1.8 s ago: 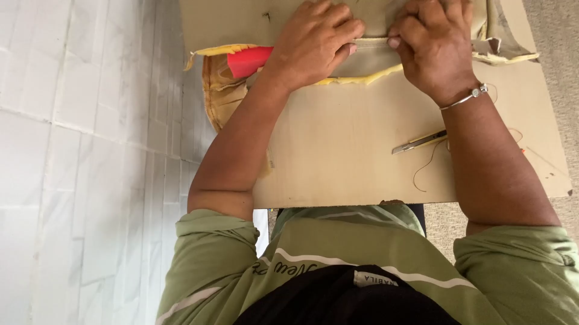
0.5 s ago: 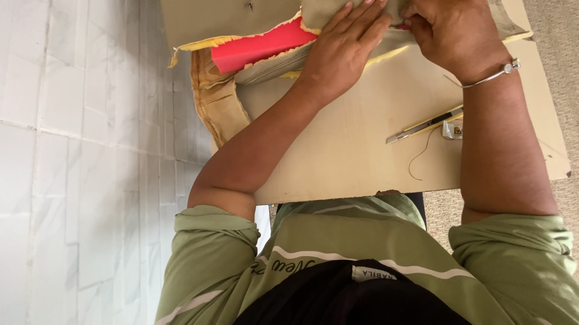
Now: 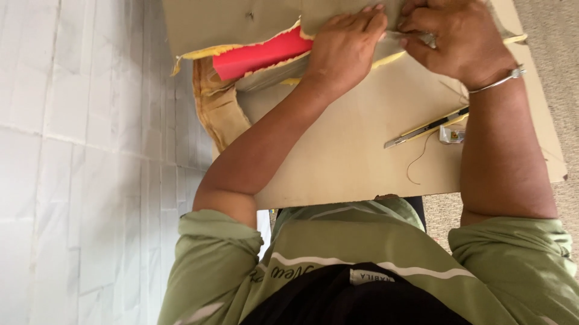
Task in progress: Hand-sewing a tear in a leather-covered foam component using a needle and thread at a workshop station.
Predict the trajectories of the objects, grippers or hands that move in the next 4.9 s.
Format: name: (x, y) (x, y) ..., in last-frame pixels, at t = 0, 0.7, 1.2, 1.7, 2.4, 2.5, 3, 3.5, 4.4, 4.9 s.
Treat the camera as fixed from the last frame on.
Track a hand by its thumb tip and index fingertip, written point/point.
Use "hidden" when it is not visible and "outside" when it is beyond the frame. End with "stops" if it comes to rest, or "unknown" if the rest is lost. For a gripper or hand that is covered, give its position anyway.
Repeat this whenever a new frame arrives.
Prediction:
beige leather-covered foam component: (344, 32) (344, 34) (341, 35) (341, 33) (341, 33) (340, 33) (349, 31) (340, 32) (330, 33) (333, 40)
left hand: (379, 28)/(380, 19) (372, 29)/(381, 30) (371, 25)/(377, 31) (383, 27)/(375, 33) (372, 34)/(370, 39) (378, 35)/(373, 27) (327, 57)/(320, 46) (322, 33)/(311, 41) (321, 33)/(312, 46) (323, 31)/(306, 41)
right hand: (405, 37)/(404, 32) (408, 27)/(408, 28) (417, 37)/(424, 29) (406, 27)/(422, 36) (397, 25)/(397, 30) (399, 26)/(394, 25) (391, 24)/(394, 21) (396, 27)/(394, 11) (359, 21)/(364, 25) (338, 25)/(349, 31)

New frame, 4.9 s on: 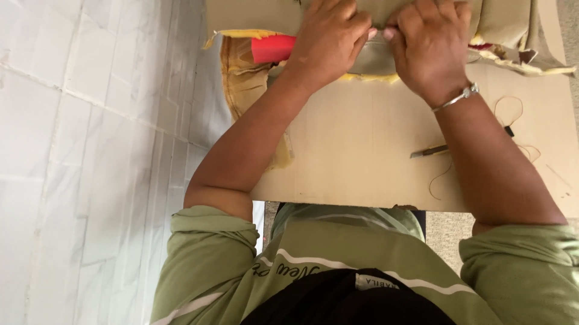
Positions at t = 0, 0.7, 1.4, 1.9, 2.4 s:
left hand: (372, 27)/(353, 35) (373, 33)/(368, 25) (334, 28)/(334, 26) (356, 25)/(352, 29) (287, 50)/outside
right hand: (388, 24)/(398, 32) (399, 27)/(388, 32) (388, 29)/(379, 30) (356, 64)/(380, 29) (352, 72)/(371, 13)

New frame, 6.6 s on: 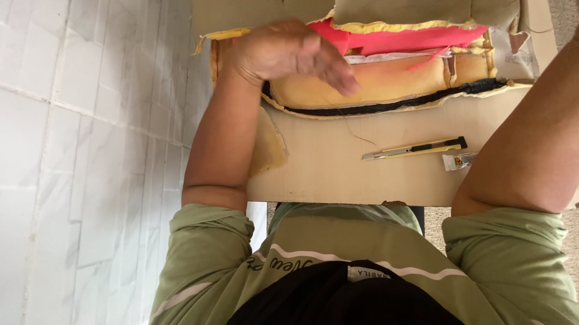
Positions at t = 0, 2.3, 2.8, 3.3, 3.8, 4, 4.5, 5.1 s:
beige leather-covered foam component: (366, 52) (366, 52) (367, 49) (366, 30) (363, 20) (362, 23) (360, 26) (357, 33)
needle with brown thread: hidden hidden (551, 159) (501, 69) (487, 54) (481, 48) (466, 34) (465, 40)
left hand: (324, 44)/(349, 62) (369, 85)/(372, 80) (398, 101)/(402, 91) (413, 40)/(417, 39) (427, 33)/(418, 23) (410, 25)/(413, 29) (415, 18)/(411, 20) (410, 48)/(413, 34)

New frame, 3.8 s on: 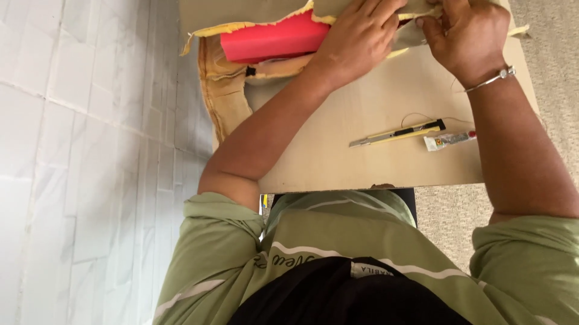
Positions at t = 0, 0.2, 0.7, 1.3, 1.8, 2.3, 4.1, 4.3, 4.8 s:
beige leather-covered foam component: (339, 27) (339, 30) (337, 32) (335, 39) (335, 40) (337, 40) (341, 35) stops
needle with brown thread: (452, 52) (446, 47) (432, 34) (432, 41) (427, 50) (427, 58) (416, 31) (415, 28) (414, 23)
left hand: (397, 35)/(388, 27) (381, 29)/(384, 32) (386, 23)/(382, 25) (384, 50)/(384, 37) (372, 34)/(372, 48) (377, 37)/(373, 42) (392, 11)/(382, 16) (392, 13)/(387, 15) (398, 13)/(403, 10)
right hand: (428, 21)/(441, 9) (424, 24)/(447, 30) (442, 29)/(432, 29) (445, 47)/(439, 37) (446, 57)/(433, 46) (441, 62)/(433, 56) (419, 41)/(420, 39) (418, 39)/(417, 35) (416, 37)/(417, 34)

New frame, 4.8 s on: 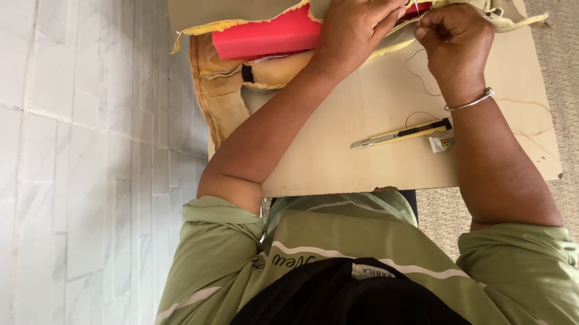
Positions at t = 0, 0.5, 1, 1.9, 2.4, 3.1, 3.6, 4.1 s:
needle with brown thread: (418, 14) (413, 16) (415, 18) (411, 24) (411, 17) (411, 19) (410, 22) (417, 1)
left hand: (402, 6)/(407, 2) (400, 10)/(402, 13) (394, 22)/(408, 3) (390, 12)/(403, 5) (396, 19)/(400, 16) (393, 21)/(403, 15) stops
right hand: (420, 29)/(421, 26) (413, 29)/(416, 28) (413, 27)/(419, 23) (411, 41)/(413, 41) (408, 30)/(411, 33) outside/(416, 12) outside/(412, 9) outside

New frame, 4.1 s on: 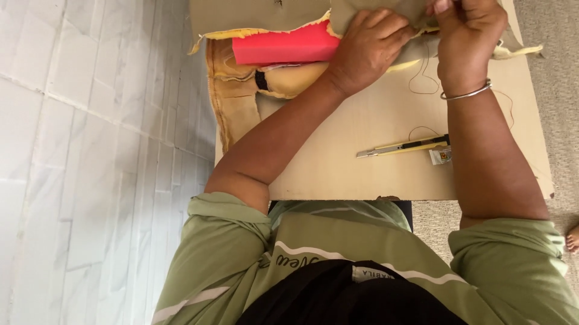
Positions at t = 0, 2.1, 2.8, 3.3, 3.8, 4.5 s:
needle with brown thread: (429, 23) hidden (471, 53) (540, 79) (524, 149) (485, 118)
left hand: (405, 36)/(415, 30) (405, 35)/(409, 34) stops

